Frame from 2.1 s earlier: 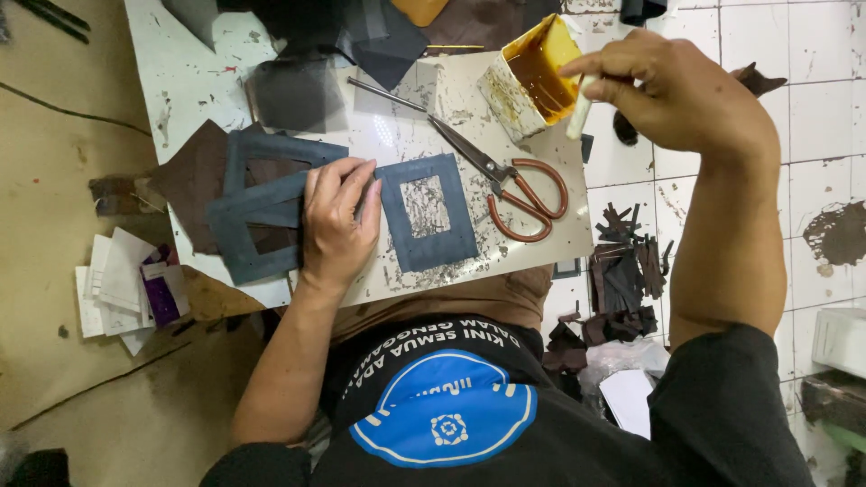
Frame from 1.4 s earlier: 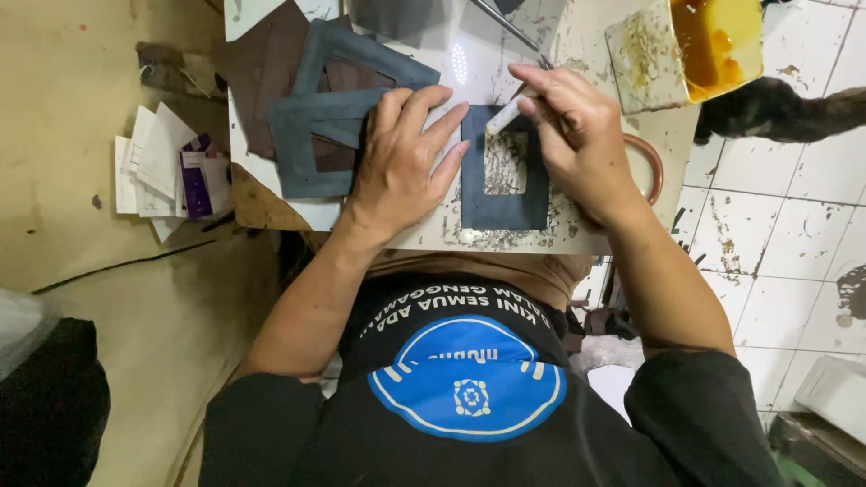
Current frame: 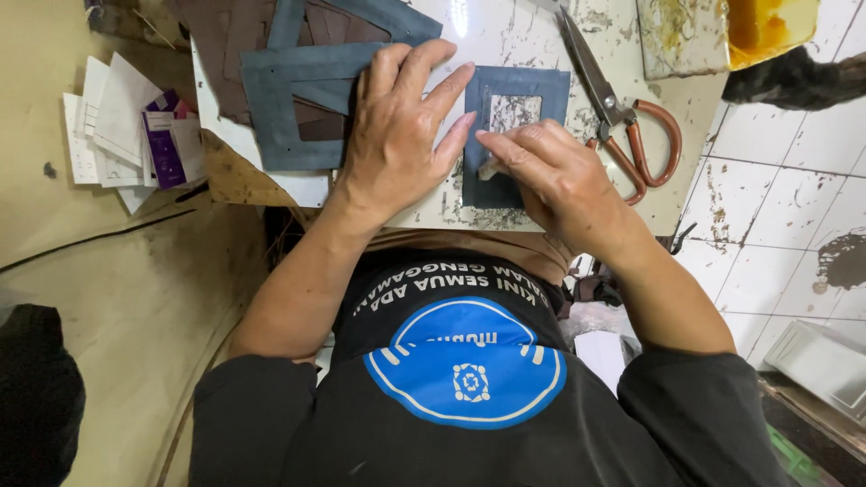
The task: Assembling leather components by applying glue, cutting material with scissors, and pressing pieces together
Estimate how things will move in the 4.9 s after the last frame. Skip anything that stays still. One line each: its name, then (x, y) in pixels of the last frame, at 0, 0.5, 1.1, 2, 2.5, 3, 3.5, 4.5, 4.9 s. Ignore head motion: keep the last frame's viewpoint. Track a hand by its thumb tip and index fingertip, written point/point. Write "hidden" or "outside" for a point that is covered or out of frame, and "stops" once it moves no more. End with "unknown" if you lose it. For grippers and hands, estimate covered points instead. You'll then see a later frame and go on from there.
blue leather window frame: (514, 137) (510, 138) (516, 140) (515, 161) (498, 157) (490, 159) (495, 158) (489, 144) (494, 141)
white glue applicator stick: (494, 165) (494, 90) (588, 49) outside (639, 160) (477, 121) (516, 114) (476, 103) (474, 148)
left hand: (472, 115)/(469, 64) (468, 114)/(466, 66) (471, 115)/(468, 76) (540, 114)/(564, 89) (455, 146)/(445, 97) (449, 152)/(429, 118) (451, 149)/(445, 130) (444, 145)/(431, 95) (443, 143)/(429, 102)
right hand: (511, 161)/(483, 133) (519, 75)/(494, 45) (539, 173)/(496, 155) outside (661, 139)/(649, 106) (492, 111)/(472, 86) (531, 100)/(523, 73) (490, 93)/(474, 68) (492, 140)/(467, 118)

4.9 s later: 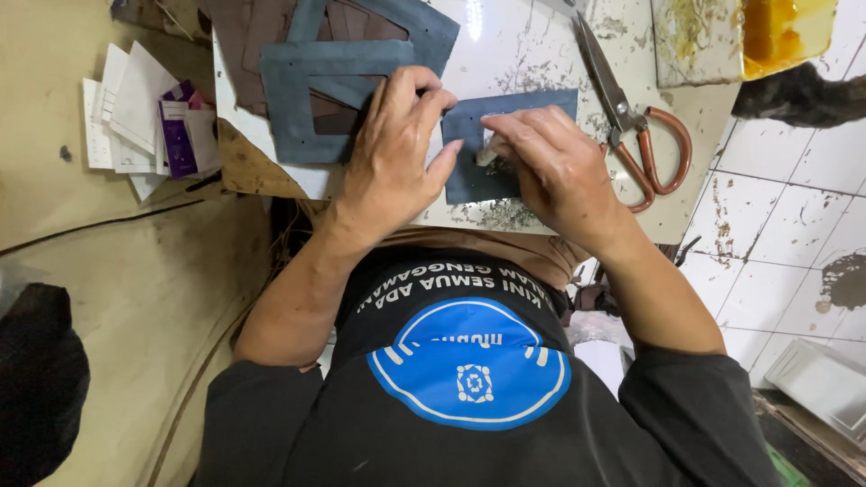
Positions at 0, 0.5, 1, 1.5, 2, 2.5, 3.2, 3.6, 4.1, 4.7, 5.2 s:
blue leather window frame: (511, 145) (511, 146) (511, 145) (575, 216) (526, 153) (514, 153) (514, 152) (514, 151) (516, 151) (516, 175) (496, 165)
white glue applicator stick: (492, 150) (495, 182) (498, 180) (865, 19) outside (771, 87) (505, 115) (499, 158) (527, 169) (570, 187) (471, 138)
left hand: (461, 144)/(450, 104) (460, 143)/(449, 110) (460, 143)/(448, 112) (566, 182)/(607, 164) (524, 87)/(543, 43) (466, 122)/(467, 81) (473, 124)/(469, 77) (471, 121)/(467, 86) (471, 123)/(464, 101) (554, 118)/(593, 97) (444, 132)/(442, 104)
right hand: (511, 143)/(488, 120) (510, 177)/(487, 157) (516, 180)/(490, 158) outside outside (803, 63)/(781, 38) (521, 102)/(504, 83) (513, 148)/(497, 129) (505, 200)/(481, 176) (591, 187)/(584, 156) (488, 130)/(472, 108)

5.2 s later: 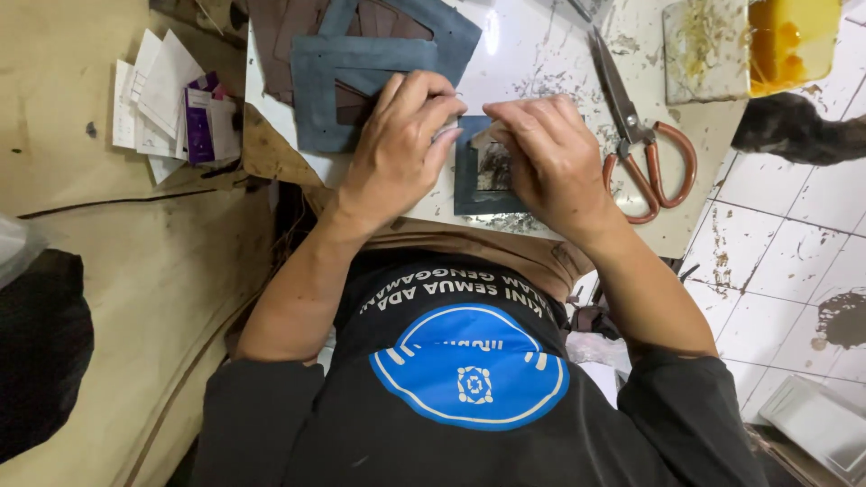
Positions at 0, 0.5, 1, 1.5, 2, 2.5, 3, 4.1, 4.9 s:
blue leather window frame: (507, 165) (496, 180) (501, 179) (507, 181) (507, 180) (509, 180) (517, 185) (488, 105) (506, 137)
white glue applicator stick: (487, 134) (480, 148) (474, 162) (478, 196) (488, 206) (475, 191) (689, 100) (644, 95) (644, 95)
left hand: (460, 131)/(460, 103) (463, 129)/(456, 121) (465, 131)/(459, 123) (467, 129)/(458, 128) (466, 128)/(459, 130) (467, 128)/(457, 132) (479, 140)/(483, 135) (454, 178)/(444, 162) (464, 200)/(460, 156)
right hand: (504, 128)/(490, 106) (497, 170)/(472, 143) (481, 155)/(475, 136) (485, 196)/(472, 175) (527, 209)/(493, 190) (481, 186)/(472, 174) (703, 130)/(711, 118) (505, 172)/(500, 159) (577, 224)/(578, 206)

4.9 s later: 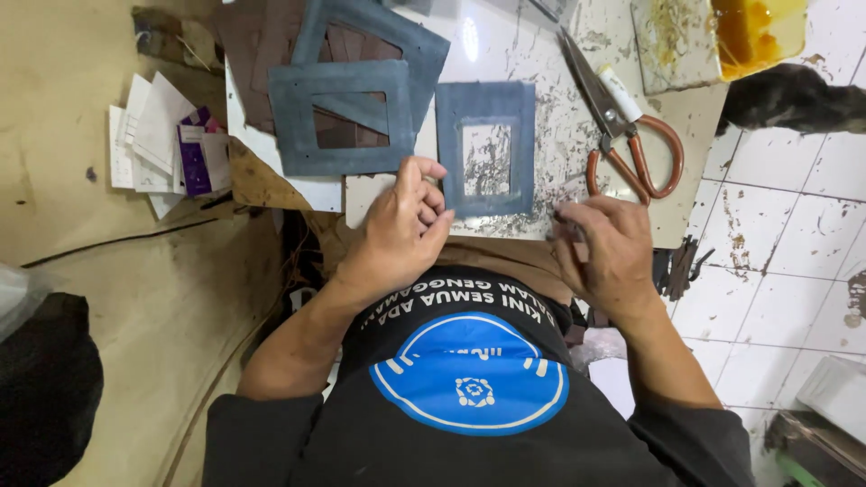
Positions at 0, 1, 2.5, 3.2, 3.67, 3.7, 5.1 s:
translucent dark mesh sheet: hidden outside (489, 164) (490, 165) stops
left hand: (449, 215)/(441, 173) outside (464, 171)/(450, 188) (465, 173)/(449, 189) (465, 176)/(443, 188) (464, 175)/(442, 188) (473, 178)/(477, 147)
right hand: (565, 228)/(563, 210) (594, 155)/(597, 142) (517, 158)/(517, 153) (518, 158)/(518, 154) (581, 139)/(577, 137) (587, 138)/(585, 134) (499, 159)/(488, 148)

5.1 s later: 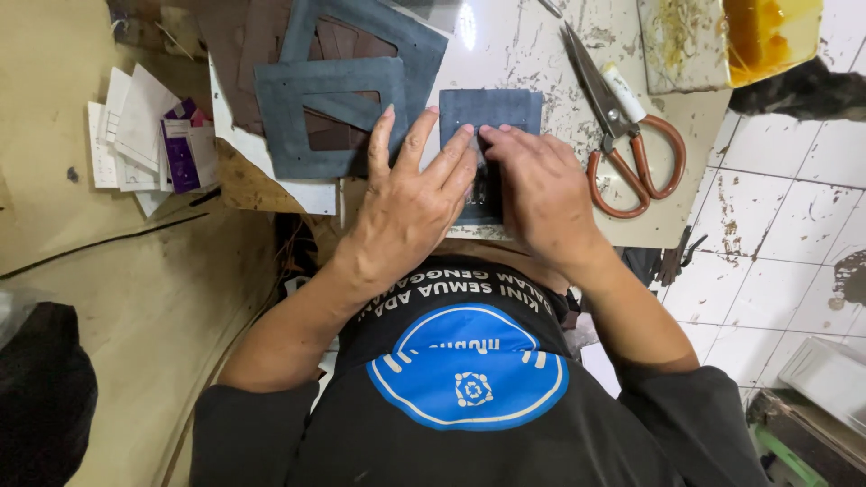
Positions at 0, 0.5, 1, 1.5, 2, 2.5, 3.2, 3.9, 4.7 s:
blue leather window frame: (487, 157) (487, 157) (487, 157) (487, 157) (487, 157) (500, 145) (497, 143) (490, 120) (482, 116)
white glue applicator stick: (624, 92) (624, 92) (624, 92) (624, 92) (624, 92) (624, 92) (517, 147) hidden hidden
large scissors with red-brown handles: (617, 124) (617, 124) (617, 124) (617, 124) (617, 124) (620, 128) (536, 268) (542, 273) (589, 261)
translucent dark mesh sheet: (483, 183) (483, 183) (483, 183) (483, 183) (483, 183) (496, 157) (488, 151) (487, 127) (475, 123)
left hand: (472, 182)/(475, 149) (449, 236)/(424, 256) (461, 245)/(449, 243) (451, 251)/(429, 206) (459, 208)/(411, 139) (459, 144)/(454, 114) (454, 179)/(439, 123) (445, 154)/(432, 108) (491, 219)/(499, 206)
right hand: (498, 163)/(487, 150) (404, 189)/(421, 77) (398, 127)/(431, 11) (425, 144)/(445, 53) (647, 184)/(599, 132) (611, 173)/(650, 130) (580, 298)/(512, 265) (586, 297)/(518, 271) (672, 287)/(558, 266)

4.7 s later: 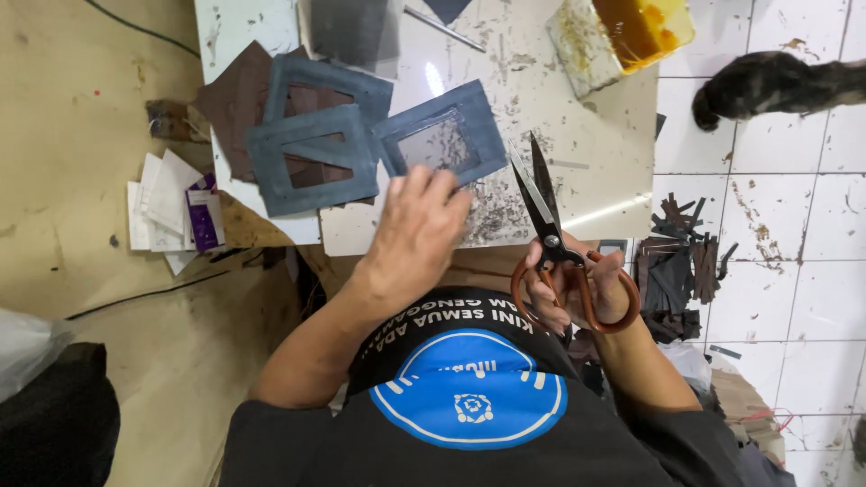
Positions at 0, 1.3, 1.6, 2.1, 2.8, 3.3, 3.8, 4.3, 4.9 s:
blue leather window frame: (441, 139) (522, 130) (524, 146) (530, 184) (514, 167) (505, 173) (506, 179) (460, 138) (450, 129)
large scissors with red-brown handles: (555, 249) (638, 240) (615, 239) (587, 255) (580, 251) (571, 255) (571, 257) (522, 273) (496, 266)
translucent dark mesh sheet: (434, 145) (522, 139) (522, 154) (519, 163) (513, 179) (504, 183) (508, 191) (456, 145) (447, 134)
left hand: (459, 225)/(462, 210) (552, 29)/(526, 38) (500, 114)/(487, 90) (583, 171)/(568, 167) (477, 191)/(460, 152) (474, 213)/(447, 161) (493, 234)/(487, 206) (415, 153)/(413, 137) (407, 151)/(413, 139)
right hand: (626, 254)/(525, 257) (698, 263)/(606, 249) (668, 259)/(582, 247) (619, 275)/(558, 265) (612, 253)/(555, 254) (595, 252)/(547, 257) (598, 256)/(545, 260) (565, 280)/(499, 279) (545, 257)/(474, 273)

